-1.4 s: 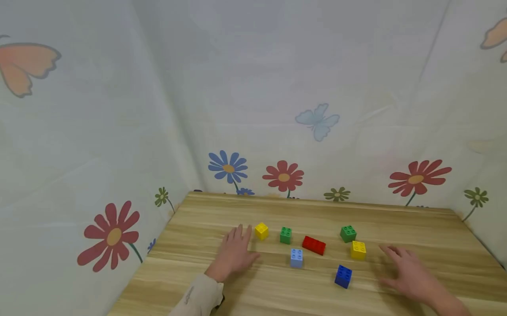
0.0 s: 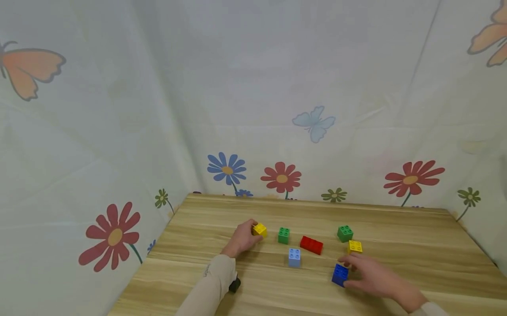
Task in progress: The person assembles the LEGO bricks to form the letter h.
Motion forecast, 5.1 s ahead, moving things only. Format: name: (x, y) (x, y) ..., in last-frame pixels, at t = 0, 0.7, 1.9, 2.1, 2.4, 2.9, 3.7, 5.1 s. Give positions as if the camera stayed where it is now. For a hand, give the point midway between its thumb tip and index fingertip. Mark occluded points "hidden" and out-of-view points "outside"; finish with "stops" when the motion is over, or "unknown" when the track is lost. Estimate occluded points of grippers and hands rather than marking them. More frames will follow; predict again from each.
yellow square brick: (260, 230) (258, 234) (271, 265) (274, 269) (279, 273) (285, 275) (285, 275) (278, 274)
dark blue square brick: (340, 275) (340, 275) (340, 273) (339, 273) (335, 272) (327, 273) (310, 272) (282, 263)
left hand: (255, 229) (253, 234) (266, 264) (269, 267) (273, 272) (280, 274) (280, 273) (273, 269)
right hand: (333, 271) (330, 275) (329, 271) (328, 272) (324, 271) (317, 272) (301, 270) (274, 260)

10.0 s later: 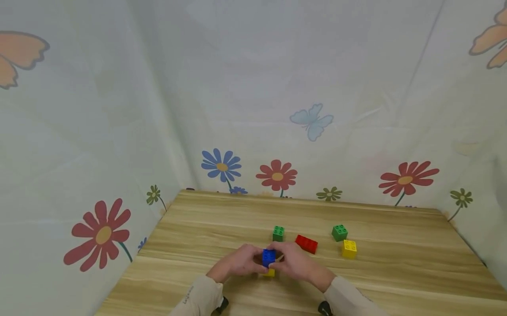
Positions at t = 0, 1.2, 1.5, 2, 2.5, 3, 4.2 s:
yellow square brick: (270, 273) (262, 265) (251, 255) (241, 248) stops
dark blue square brick: (269, 258) (259, 252) (248, 242) (239, 235) stops
left hand: (265, 263) (256, 255) (245, 246) (237, 237) (238, 229) (258, 227) (285, 250)
right hand: (261, 256) (278, 251) (302, 244) (331, 240) (344, 242) (347, 242) (339, 245)

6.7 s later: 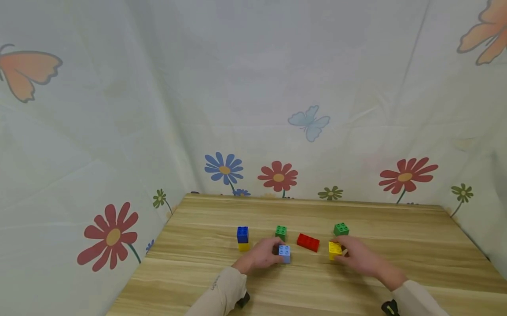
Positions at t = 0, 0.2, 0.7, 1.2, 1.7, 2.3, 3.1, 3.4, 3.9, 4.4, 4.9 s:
yellow square brick: (335, 251) (328, 252) (308, 252) (299, 247) (292, 242) (287, 243) (283, 243) (283, 244) (280, 243) stops
right hand: (324, 247) (317, 248) (300, 249) (291, 243) (285, 238) (280, 240) (276, 241) (276, 241) (273, 240) stops

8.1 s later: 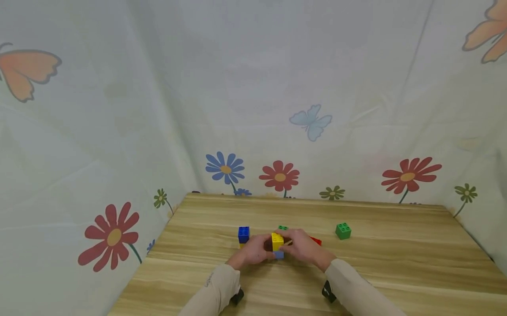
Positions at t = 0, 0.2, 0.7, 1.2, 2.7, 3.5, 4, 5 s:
yellow square brick: (243, 246) (243, 246) (243, 246) (243, 246) (243, 246) (246, 247) (247, 249) (264, 274)
dark blue square brick: (244, 234) (244, 234) (244, 234) (244, 234) (244, 234) (244, 234) (245, 237) (263, 259)
left hand: (272, 246) (272, 246) (272, 247) (262, 254) (237, 233) (241, 236) (242, 239) (258, 261)
right hand: (272, 237) (272, 236) (273, 236) (290, 238) (306, 240) (300, 239) (299, 240) (306, 240)

